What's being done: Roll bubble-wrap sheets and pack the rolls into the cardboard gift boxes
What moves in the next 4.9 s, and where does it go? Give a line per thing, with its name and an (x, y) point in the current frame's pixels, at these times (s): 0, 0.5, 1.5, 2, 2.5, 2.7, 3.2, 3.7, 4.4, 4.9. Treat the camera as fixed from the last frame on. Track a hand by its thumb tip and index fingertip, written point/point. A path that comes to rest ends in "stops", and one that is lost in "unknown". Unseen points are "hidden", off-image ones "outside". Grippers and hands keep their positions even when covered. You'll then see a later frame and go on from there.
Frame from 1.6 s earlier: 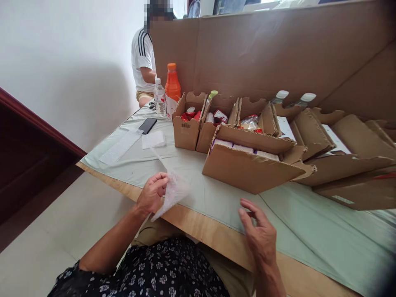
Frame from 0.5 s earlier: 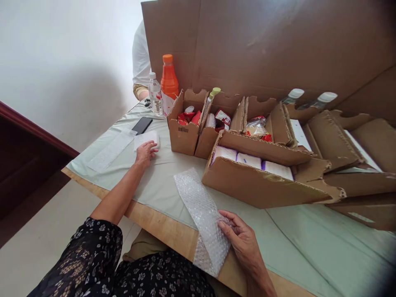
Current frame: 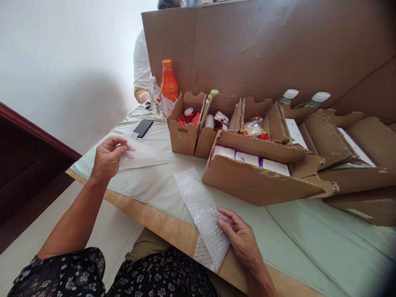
long bubble-wrap sheet: (203, 214) (202, 214) (202, 212) (200, 211) (195, 223) (195, 220) (181, 209) (185, 196) (184, 193) (182, 198)
white bubble-wrap sheet: (136, 153) (142, 170) (141, 159) (135, 157) stops
left hand: (128, 144)/(123, 141) (136, 160)/(136, 154) (131, 158)/(129, 159) (142, 176)/(143, 173) (185, 201)/(182, 191) (187, 201)/(182, 186) (180, 176)/(180, 166) (166, 229)/(178, 208) (170, 219)/(172, 217) (170, 221)/(170, 210)
right hand: (218, 218)/(215, 211) (217, 219)/(215, 211) (216, 217)/(214, 211) (216, 216)/(213, 209) (215, 231)/(209, 214) (214, 249)/(209, 223) (187, 270)/(180, 255) (191, 237)/(189, 217) (189, 222)/(185, 220) (184, 236)/(182, 242)

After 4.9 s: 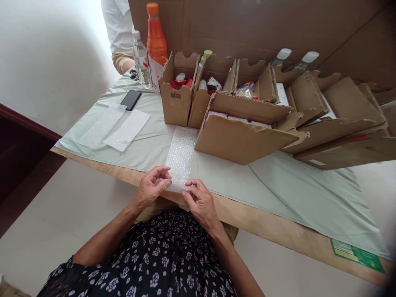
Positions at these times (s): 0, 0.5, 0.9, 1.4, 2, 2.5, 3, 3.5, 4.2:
left hand: (170, 180)/(170, 172) (169, 179)/(168, 170) (169, 175)/(170, 170) (162, 183)/(170, 172) (162, 177)/(167, 176) (161, 177)/(164, 174) (161, 181)/(165, 181) (161, 182)/(165, 183) (161, 183)/(166, 187)
right hand: (184, 190)/(182, 196) (183, 191)/(178, 181) (183, 196)/(174, 191) (186, 191)/(179, 187) (188, 187)/(181, 185) (186, 182)/(181, 183) (188, 186)/(181, 184) (189, 187)/(180, 186) (194, 188)/(188, 187)

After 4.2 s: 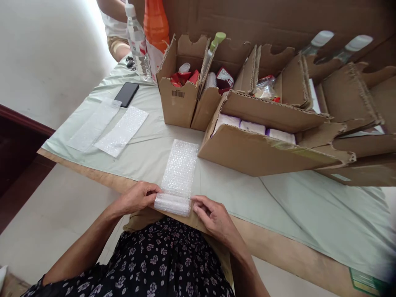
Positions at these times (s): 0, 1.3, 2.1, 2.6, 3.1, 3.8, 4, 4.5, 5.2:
long bubble-wrap sheet: (178, 178) (179, 176) (179, 171) (180, 166) (183, 166) (187, 179) (197, 184) (197, 185) (191, 182)
left hand: (157, 197)/(163, 201) (160, 194)/(161, 198) (159, 174)/(172, 167) (165, 157)/(180, 151) (182, 176)/(188, 161) (177, 178)/(175, 170) (186, 182)/(188, 170) (191, 188)/(195, 170) (172, 166)/(168, 164)
right hand: (195, 206)/(188, 201) (191, 197)/(186, 202) (205, 192)/(200, 177) (188, 188)/(183, 177) (184, 188)/(182, 176) (211, 189)/(201, 188) (231, 190)/(221, 177) (204, 198)/(205, 181) (212, 183)/(215, 188)

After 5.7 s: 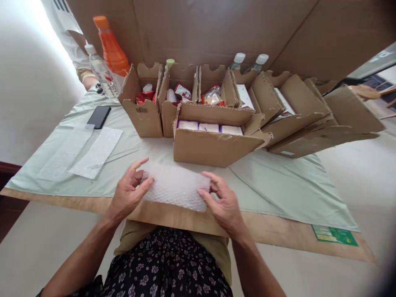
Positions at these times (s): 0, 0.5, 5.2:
long bubble-wrap sheet: (176, 186) (219, 120) (110, 95)
white bubble-wrap sheet: (97, 152) hidden (79, 168)
cardboard box of purple-and-white packs: (213, 139) (213, 139) (117, 110)
left hand: (153, 177)/(149, 159) (190, 111)/(191, 113) (73, 154)/(76, 156)
right hand: (200, 187)/(203, 171) (238, 118)/(240, 110) (119, 151)/(111, 135)

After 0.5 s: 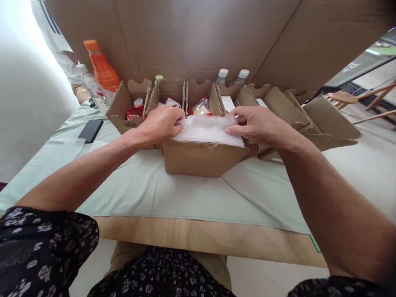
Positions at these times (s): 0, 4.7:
long bubble-wrap sheet: (207, 130) (99, 110)
cardboard box of purple-and-white packs: (204, 151) (107, 123)
left hand: (176, 125)/(177, 126) (58, 171)/(61, 173)
right hand: (223, 129)/(225, 122) (108, 165)/(100, 149)

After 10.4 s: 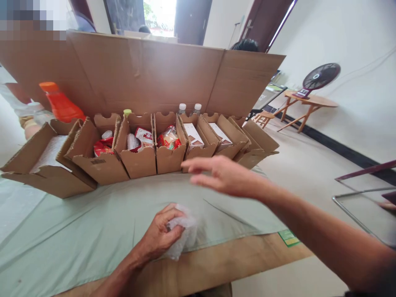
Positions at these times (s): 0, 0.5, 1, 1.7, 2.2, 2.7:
white bubble-wrap sheet: (181, 232) (171, 221) (173, 227) (162, 225) (162, 218) (146, 235)
small red-and-green snack packet: hidden hidden hidden (168, 143) (163, 143) (155, 144)
left hand: (183, 224)/(187, 224) (168, 212)/(167, 197) (171, 222)/(172, 210) (165, 221)/(160, 188) (163, 214)/(164, 197) unknown

